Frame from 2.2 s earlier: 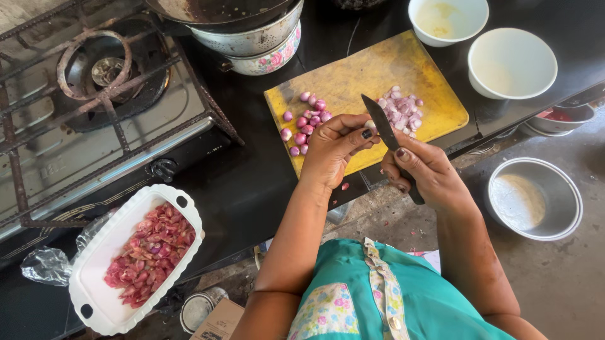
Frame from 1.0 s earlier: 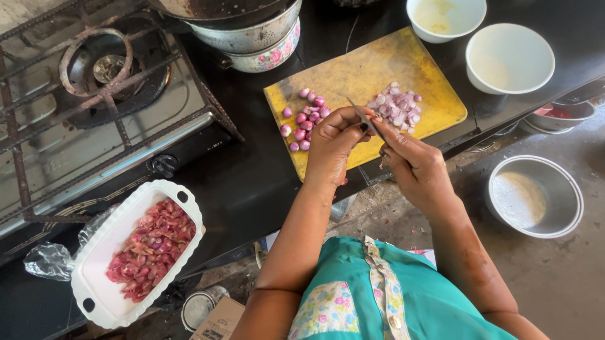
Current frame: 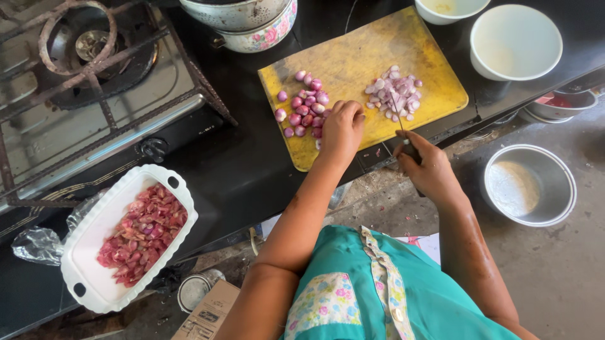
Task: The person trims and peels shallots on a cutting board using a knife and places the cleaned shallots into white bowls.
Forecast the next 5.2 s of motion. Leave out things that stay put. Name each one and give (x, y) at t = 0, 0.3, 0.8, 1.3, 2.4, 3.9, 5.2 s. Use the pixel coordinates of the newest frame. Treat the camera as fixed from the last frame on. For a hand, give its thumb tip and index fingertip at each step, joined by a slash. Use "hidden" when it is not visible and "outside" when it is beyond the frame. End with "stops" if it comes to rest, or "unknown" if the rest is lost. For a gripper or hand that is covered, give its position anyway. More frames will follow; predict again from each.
black-handled kitchen knife: (405, 138) (394, 138) (386, 144) (387, 145) (386, 146) stops
left hand: (360, 116)/(360, 112) (354, 122)/(358, 120) (354, 121)/(354, 121) (353, 125)/(356, 123) (355, 125)/(356, 123) (352, 125)/(353, 122) (349, 123)/(352, 122)
right hand: (400, 155)/(397, 130) (398, 157)/(395, 129) (397, 161)/(385, 137) stops

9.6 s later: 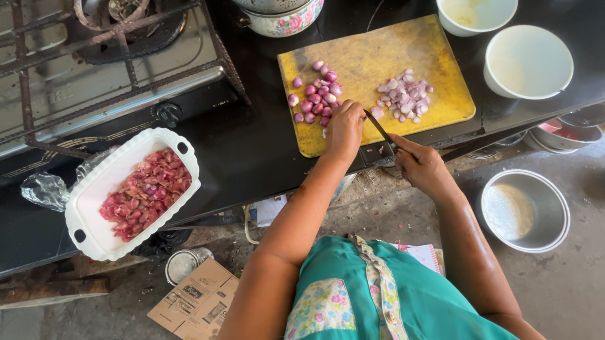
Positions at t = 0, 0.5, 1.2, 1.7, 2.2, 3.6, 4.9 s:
black-handled kitchen knife: (389, 141) (386, 138) (385, 140) (402, 134) (412, 127) (375, 199) (357, 129)
small pale shallot: (364, 114) (363, 113) (365, 114) (378, 105) hidden hidden hidden
dark purple shallot: hidden hidden hidden hidden hidden (282, 113) (336, 121)
left hand: (360, 118)/(362, 116) (359, 118)/(362, 116) (361, 118)/(362, 115) (369, 106)/(371, 98) (370, 127)/(403, 112) (286, 133)/(289, 122) (334, 132)/(336, 110)
right hand: (400, 154)/(389, 136) (395, 146)/(384, 129) (394, 150)/(384, 134) (408, 147)/(403, 128) (416, 148)/(416, 126) (380, 207)/(366, 193) (367, 156)/(357, 124)

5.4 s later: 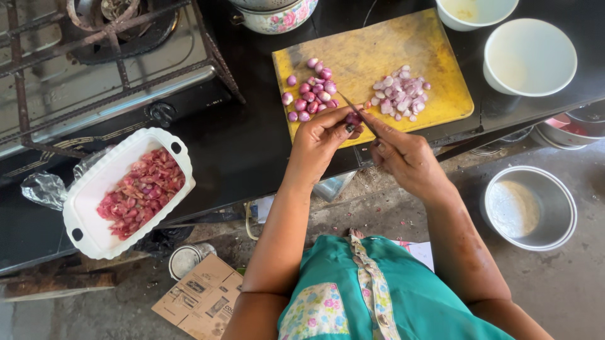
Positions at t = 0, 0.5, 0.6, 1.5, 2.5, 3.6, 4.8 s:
black-handled kitchen knife: (367, 123) (376, 115) (383, 117) (385, 119) (393, 121) (446, 79) (423, 113)
dark purple shallot: (354, 120) (363, 117) (365, 118) (369, 118) (362, 108) hidden (354, 97)
pile of sliced shallots: (400, 93) (400, 93) (400, 93) (400, 93) (400, 93) (400, 93) (408, 83)
left hand: (350, 127)/(357, 110) (357, 123)/(366, 108) (360, 122)/(369, 109) (363, 124)/(375, 109) (360, 112)/(366, 100) (349, 111)/(350, 84) (411, 96)/(417, 72)
right hand: (379, 146)/(365, 113) (390, 143)/(377, 109) (393, 144)/(381, 108) (392, 143)/(385, 112) (390, 140)/(390, 106) (448, 89)/(449, 71) (423, 131)/(427, 112)

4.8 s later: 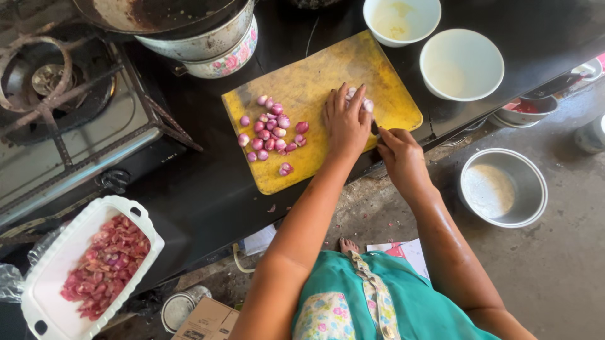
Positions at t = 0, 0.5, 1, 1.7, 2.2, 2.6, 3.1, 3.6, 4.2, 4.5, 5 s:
black-handled kitchen knife: (376, 129) (367, 128) (377, 114) (483, 100) (483, 101) (421, 116) (384, 118) (398, 114) (400, 116) (399, 118) (385, 106)
pile of sliced shallots: (357, 102) (356, 100) (365, 83) (465, 89) (455, 81) stops
small handful of sliced shallots: hidden hidden hidden (358, 118) (358, 118) (358, 118) (358, 118) (354, 116) (346, 104) stops
left hand: (364, 112)/(364, 89) (357, 97)/(358, 89) (365, 79)/(367, 66) (470, 46)/(476, 50) (437, 41)/(445, 25) (366, 67)/(374, 70) (348, 164)/(360, 161) (357, 114)/(354, 112) (364, 172)/(367, 167) (364, 168)/(360, 164) (367, 146)/(343, 100)
right hand: (379, 146)/(380, 128) (371, 137)/(368, 119) (382, 124)/(379, 103) (475, 116)/(489, 89) (483, 111)/(495, 88) (428, 131)/(425, 108) (390, 130)/(386, 112) (403, 126)/(402, 106) (404, 128)/(403, 110) (402, 130)/(401, 112) (390, 117)/(387, 100)

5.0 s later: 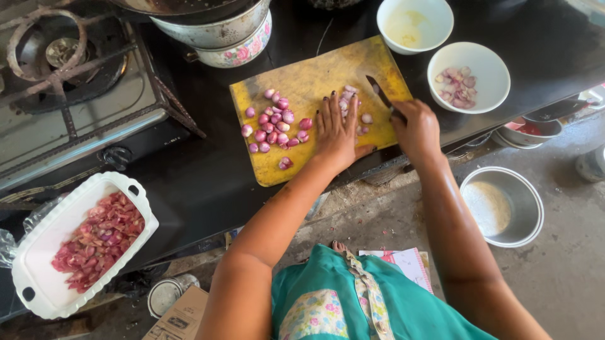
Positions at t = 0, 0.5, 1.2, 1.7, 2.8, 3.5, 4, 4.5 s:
black-handled kitchen knife: (390, 107) (395, 112) (369, 129) (450, 104) (505, 100) (502, 105) (391, 76) (333, 136)
small handful of sliced shallots: (350, 104) (354, 113) (360, 104) (450, 74) (469, 94) (459, 95) stops
left hand: (370, 145)/(350, 98) (356, 98)/(344, 71) (357, 100)/(364, 91) (446, 60)/(456, 51) (476, 97)/(467, 76) (438, 36)/(463, 52) (397, 72)/(395, 74) (330, 127)/(331, 129)
right hand: (395, 117)/(394, 100) (401, 124)/(401, 107) (373, 136)/(370, 123) (450, 114)/(455, 94) (505, 112)/(516, 92) (500, 122)/(513, 99) (426, 95)/(429, 77) (354, 128)/(346, 115)

